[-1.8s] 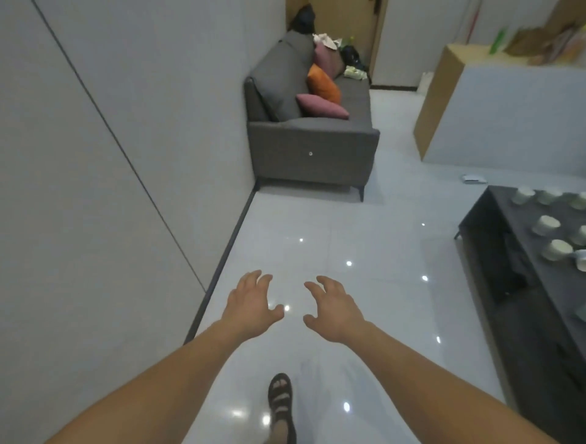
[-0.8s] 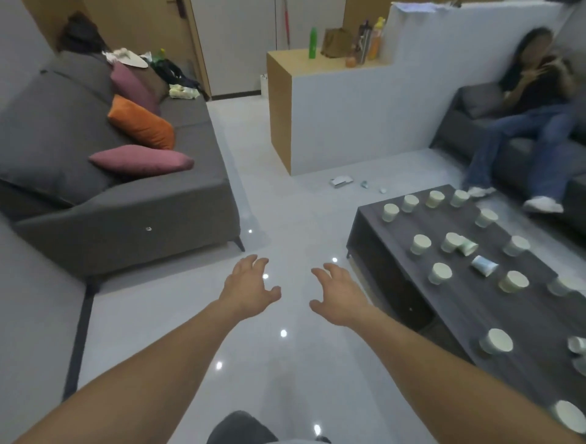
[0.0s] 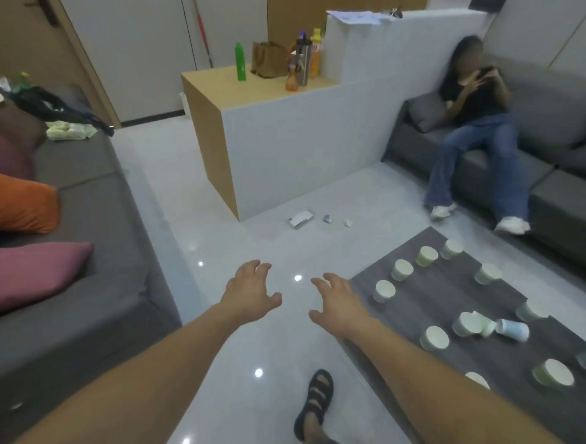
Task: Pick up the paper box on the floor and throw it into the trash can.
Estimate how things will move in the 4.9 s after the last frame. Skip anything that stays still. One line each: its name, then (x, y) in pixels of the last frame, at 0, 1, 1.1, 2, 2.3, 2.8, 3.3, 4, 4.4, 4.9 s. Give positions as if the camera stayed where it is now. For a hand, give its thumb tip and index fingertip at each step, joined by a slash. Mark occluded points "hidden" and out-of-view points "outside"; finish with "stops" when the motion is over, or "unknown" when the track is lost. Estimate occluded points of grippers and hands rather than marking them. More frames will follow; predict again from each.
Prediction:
white crumpled paper ball: (348, 223) (348, 223) (348, 223) (348, 223) (348, 223) (329, 215) (307, 226) (297, 179) (295, 167) (265, 207)
blue and white crumpled paper ball: (328, 219) (328, 219) (328, 219) (328, 219) (328, 219) (328, 219) (326, 220) (315, 174) (309, 151) (264, 181)
left hand: (280, 290)/(266, 260) (301, 155)/(297, 145) (307, 152)/(303, 142) (340, 196)/(335, 194) (333, 218)/(329, 215) (334, 210)/(331, 210) (310, 225)/(307, 222) (302, 173)/(296, 175) (300, 160)/(292, 163) (268, 199)/(256, 207)
right hand: (310, 308)/(315, 275) (320, 171)/(327, 160) (326, 169)/(332, 159) (352, 204)/(352, 199) (347, 225)/(346, 219) (329, 216)/(328, 207) (328, 223)/(323, 219) (316, 175)/(310, 171) (313, 153)/(302, 149) (269, 181)/(252, 183)

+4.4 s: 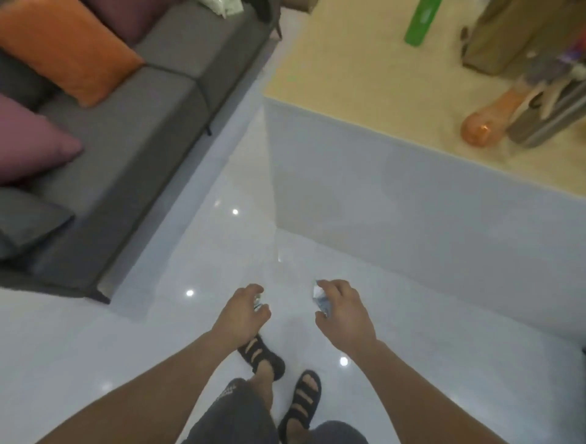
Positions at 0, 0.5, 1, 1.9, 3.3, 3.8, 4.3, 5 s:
white crumpled paper ball: (258, 301) (6, 370) outside outside hidden hidden hidden outside
blue and white crumpled paper ball: (321, 298) (88, 314) outside outside hidden hidden hidden hidden
left hand: (267, 305)/(262, 289) (14, 368)/(10, 350) outside outside unknown
right hand: (319, 311)/(318, 280) (84, 327)/(67, 298) outside outside unknown

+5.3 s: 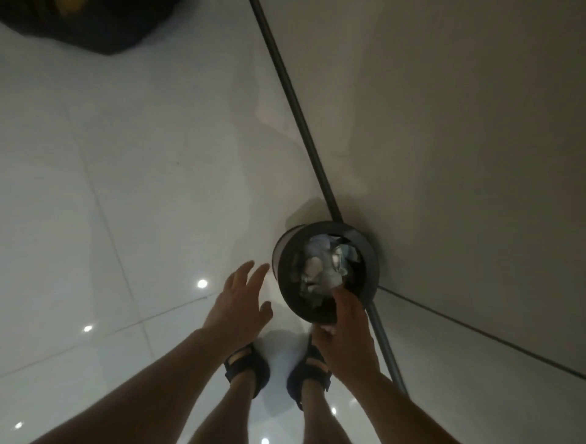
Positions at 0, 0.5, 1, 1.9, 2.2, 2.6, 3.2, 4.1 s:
left hand: (272, 298)/(266, 257) outside/(29, 438) unknown
right hand: (312, 324)/(330, 287) outside/(253, 363) unknown

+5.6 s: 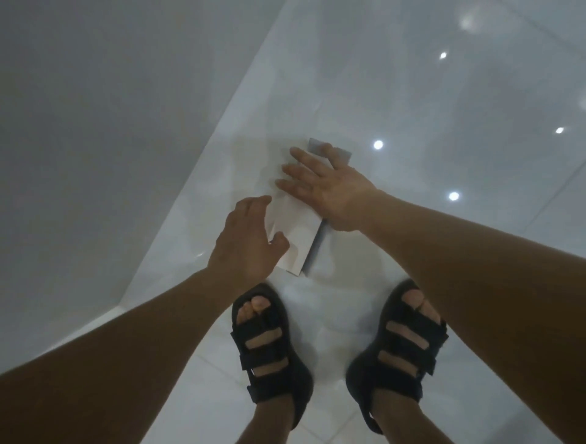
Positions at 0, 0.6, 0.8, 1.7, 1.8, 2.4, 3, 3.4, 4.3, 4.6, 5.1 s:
white paper box: (304, 215) (483, 252) hidden hidden hidden hidden hidden hidden hidden hidden hidden
left hand: (285, 229)/(267, 191) (482, 344)/(451, 234) unknown
right hand: (327, 213)/(281, 176) (467, 322)/(476, 182) unknown

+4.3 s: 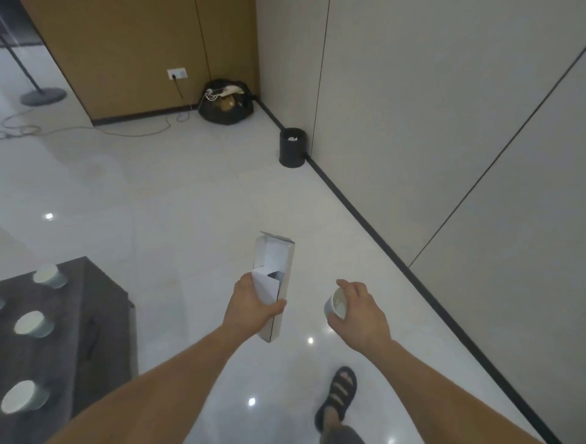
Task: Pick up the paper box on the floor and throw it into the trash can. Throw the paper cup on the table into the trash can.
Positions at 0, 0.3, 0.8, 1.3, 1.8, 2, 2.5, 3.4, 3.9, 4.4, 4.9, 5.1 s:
white paper box: (272, 279) (310, 192) (303, 124) (302, 80) (297, 60) (291, 63) (288, 95) (295, 118) (292, 124) (288, 129) stops
paper cup: (336, 305) (347, 221) (333, 149) (323, 108) (315, 88) (308, 93) (299, 126) (300, 145) stops
left hand: (286, 301)/(259, 277) (320, 213)/(294, 200) (312, 140)/(293, 135) (307, 95)/(292, 87) (302, 73)/(289, 68) (297, 75)/(282, 69) (295, 110)/(283, 96) (297, 127)/(298, 123) (295, 131)/(295, 132) (292, 136)/(291, 134) (282, 112)/(279, 115) (276, 89)/(272, 92)
right hand: (330, 308)/(339, 278) (344, 221)/(349, 200) (329, 144)/(333, 133) (321, 103)/(324, 95) (313, 83)/(314, 77) (304, 87)/(307, 82) (295, 119)/(300, 116) (294, 136)/(299, 135) (293, 138)/(299, 133) (291, 140)/(298, 134) (287, 121)/(293, 114) (280, 101)/(284, 95)

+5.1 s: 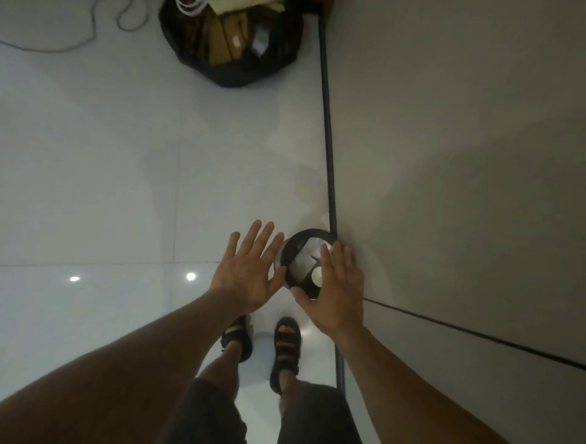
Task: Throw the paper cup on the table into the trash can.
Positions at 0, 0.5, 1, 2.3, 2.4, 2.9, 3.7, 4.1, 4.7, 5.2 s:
left hand: (287, 266)/(280, 228) outside unknown
right hand: (291, 285)/(325, 244) outside/(116, 379) unknown

